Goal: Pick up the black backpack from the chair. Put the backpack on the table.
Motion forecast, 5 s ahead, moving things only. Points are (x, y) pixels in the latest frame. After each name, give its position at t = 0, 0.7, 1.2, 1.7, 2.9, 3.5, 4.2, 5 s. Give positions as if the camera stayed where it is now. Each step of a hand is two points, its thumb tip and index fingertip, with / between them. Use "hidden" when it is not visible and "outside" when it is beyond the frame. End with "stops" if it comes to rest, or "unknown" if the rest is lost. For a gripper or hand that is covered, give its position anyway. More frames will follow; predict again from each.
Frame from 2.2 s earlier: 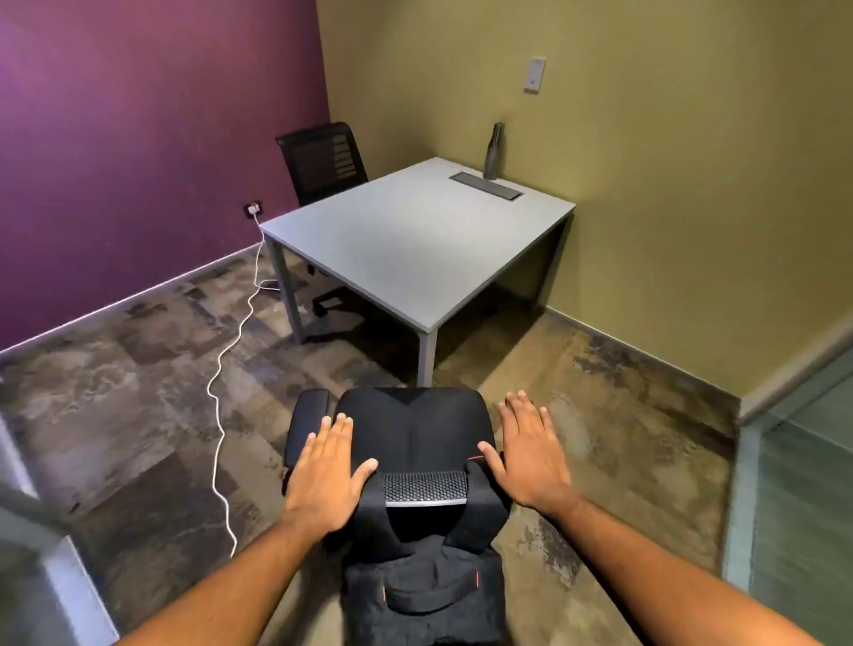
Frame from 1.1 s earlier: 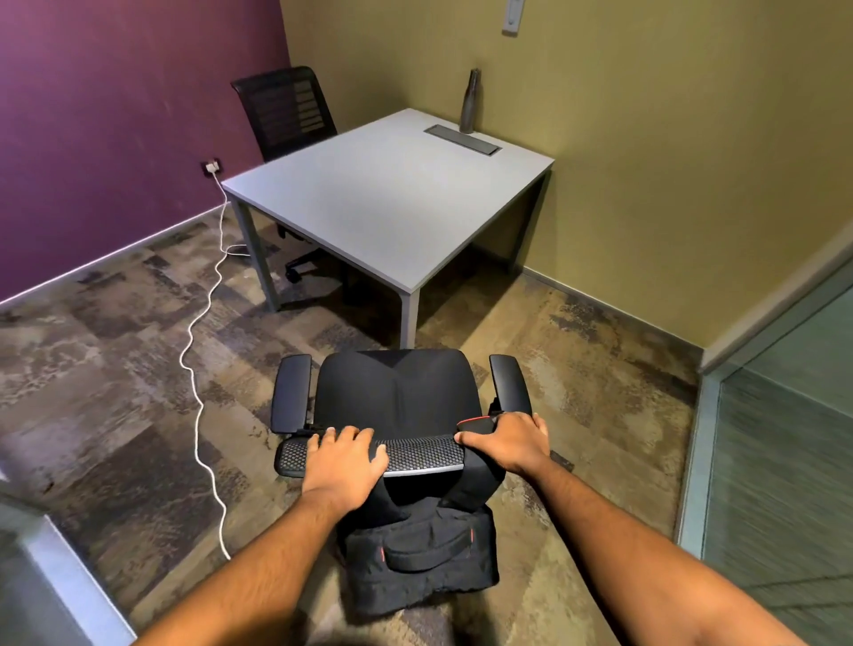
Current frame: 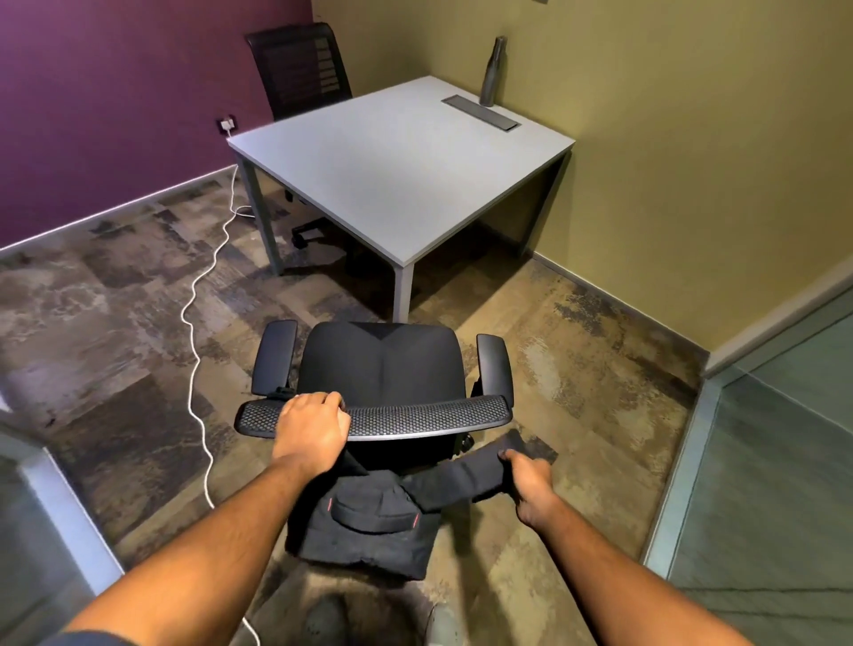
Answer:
black backpack: (367, 519) (350, 518) (343, 520) (327, 538) (470, 578) (622, 553) (677, 394) (691, 238)
left hand: (337, 414)/(335, 415) (339, 414)/(338, 407) (313, 400)/(311, 387) (242, 420)/(237, 396) (466, 537)/(465, 519) (596, 498)/(601, 477) (665, 343)/(666, 330) (667, 207)/(666, 203)
right hand: (500, 461)/(505, 468) (355, 495)/(361, 511) (339, 492)/(361, 505) (335, 487)/(352, 502) (487, 554)/(493, 542) (645, 523)/(646, 501) (713, 366)/(705, 342) (699, 216)/(689, 207)

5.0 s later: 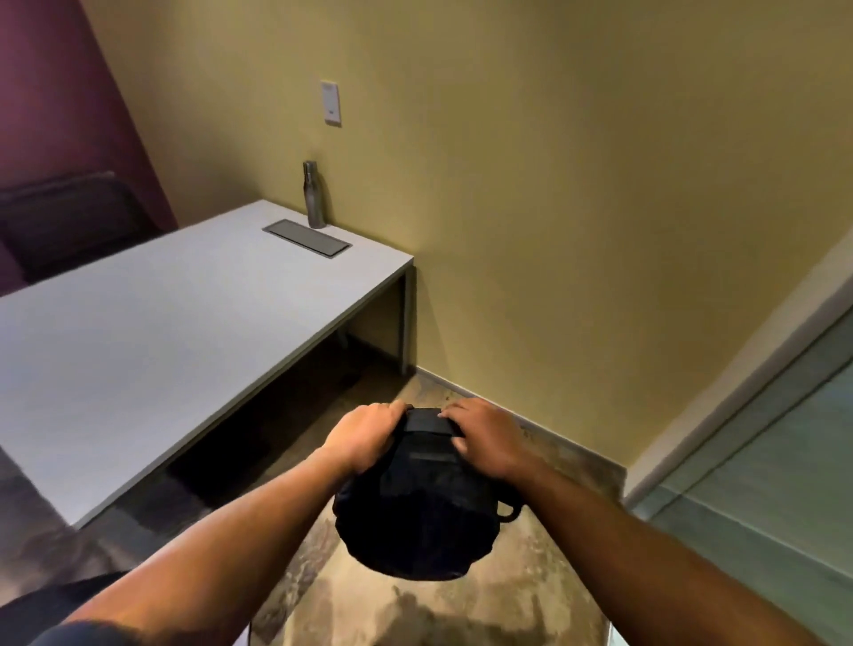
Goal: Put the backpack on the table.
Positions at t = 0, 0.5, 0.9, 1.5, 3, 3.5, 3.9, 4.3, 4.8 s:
black backpack: (421, 499) (420, 367) (403, 284) (386, 209) (357, 194) (359, 188) (363, 200) stops
left hand: (401, 429)/(402, 421) (400, 295)/(395, 293) (383, 210)/(379, 210) (363, 139)/(372, 134) (348, 143)/(359, 132) (341, 135)/(335, 129) (312, 191)/(315, 214) (324, 193)/(328, 226) (329, 190)/(329, 219)
right hand: (452, 436)/(441, 417) (436, 293)/(430, 288) (420, 212)/(410, 205) (395, 135)/(389, 129) (364, 138)/(362, 134) (359, 135)/(358, 128) (334, 151)/(331, 133) (344, 159)/(335, 135) (364, 153)/(341, 135)

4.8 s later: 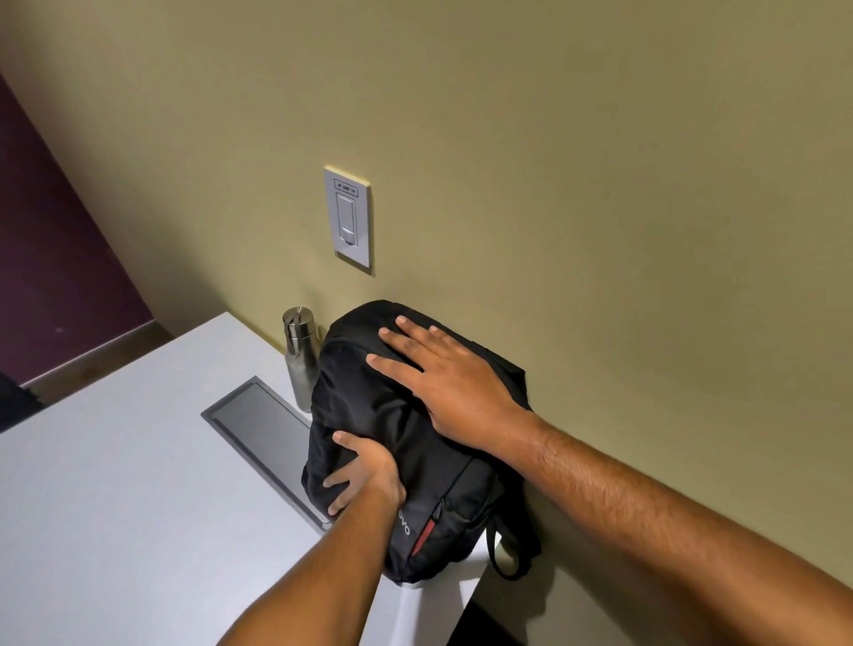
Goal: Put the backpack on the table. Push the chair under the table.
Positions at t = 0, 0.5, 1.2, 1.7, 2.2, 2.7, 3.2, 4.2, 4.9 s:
left hand: (335, 430)/(331, 480) (329, 439)/(304, 448) (344, 488)/(308, 430) outside/(287, 590) outside unknown
right hand: (431, 386)/(372, 348) (420, 390)/(374, 347) (386, 491)/(365, 414) (402, 636)/(400, 526) outside outside unknown

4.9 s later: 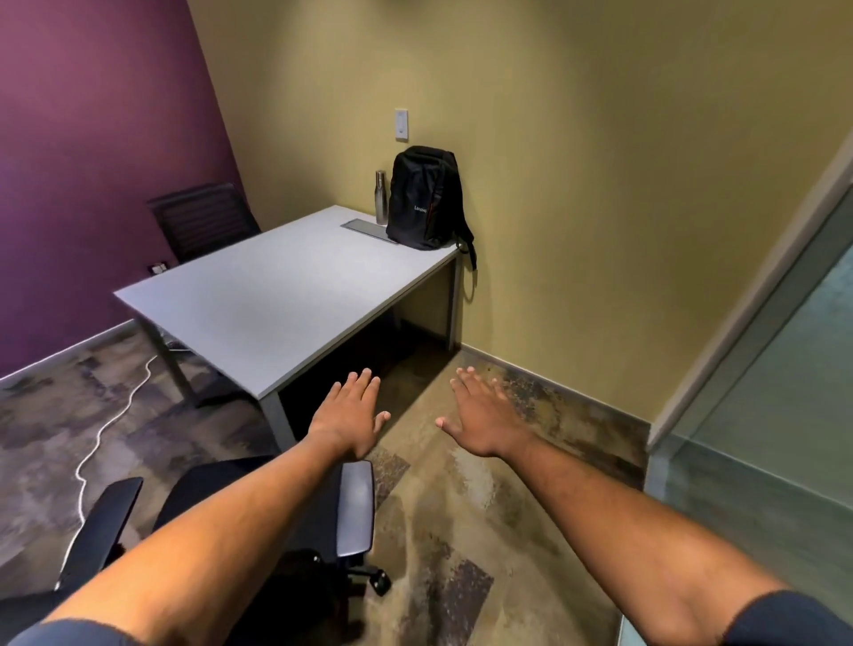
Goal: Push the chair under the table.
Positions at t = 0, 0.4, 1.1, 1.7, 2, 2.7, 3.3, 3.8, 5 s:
black mesh-back office chair: (220, 546) (220, 546) (220, 546) (262, 553) (265, 560) (274, 625) outside (355, 621) (419, 495)
left hand: (387, 408)/(375, 373) (312, 478)/(304, 437) (47, 615)/(61, 558) (23, 631)/(39, 617) outside/(35, 643) outside outside outside (343, 480)/(334, 475)
right hand: (437, 416)/(454, 374) (383, 478)/(407, 427) (159, 600)/(213, 539) (128, 602)/(188, 588) (122, 632)/(184, 625) outside outside outside (426, 491)/(448, 491)

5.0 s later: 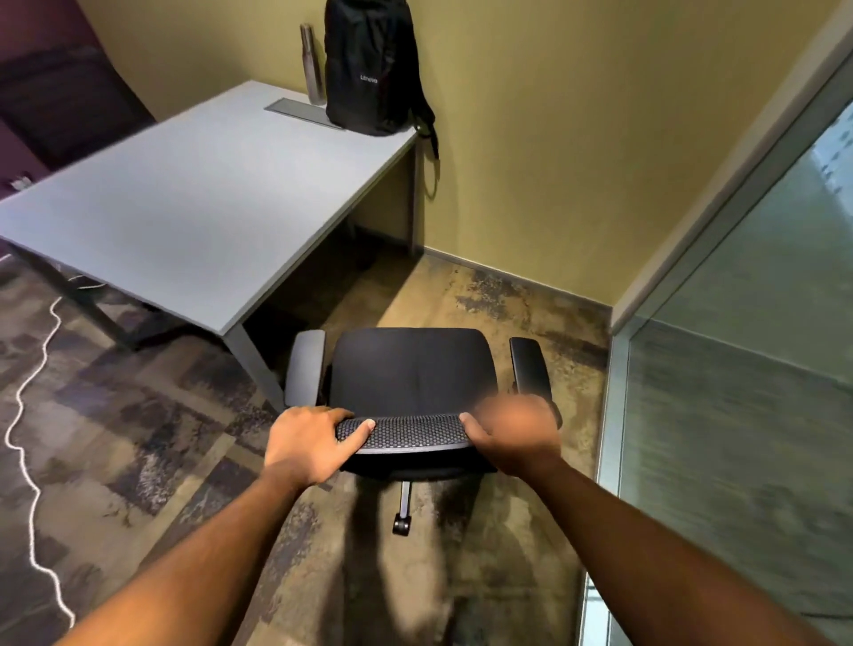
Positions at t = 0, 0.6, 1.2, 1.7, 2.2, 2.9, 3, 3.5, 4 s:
black mesh-back office chair: (413, 406) (435, 305) (428, 243) (455, 208) (453, 188) (425, 164) (421, 163) (403, 153) (379, 160)
left hand: (371, 420)/(351, 413) (412, 311)/(386, 318) (424, 242)/(397, 267) (455, 212)/(425, 235) (455, 191)/(425, 213) (423, 166)/(401, 191) (418, 165)/(398, 189) (383, 153)/(375, 180) (347, 161)/(344, 183)
right hand: (465, 415)/(483, 410) (480, 298)/(491, 306) (475, 224)/(480, 231) (486, 185)/(483, 195) (475, 166)/(473, 174) (436, 140)/(436, 147) (431, 138)/(431, 146) (408, 136)/(410, 146) (389, 139)/(390, 146)

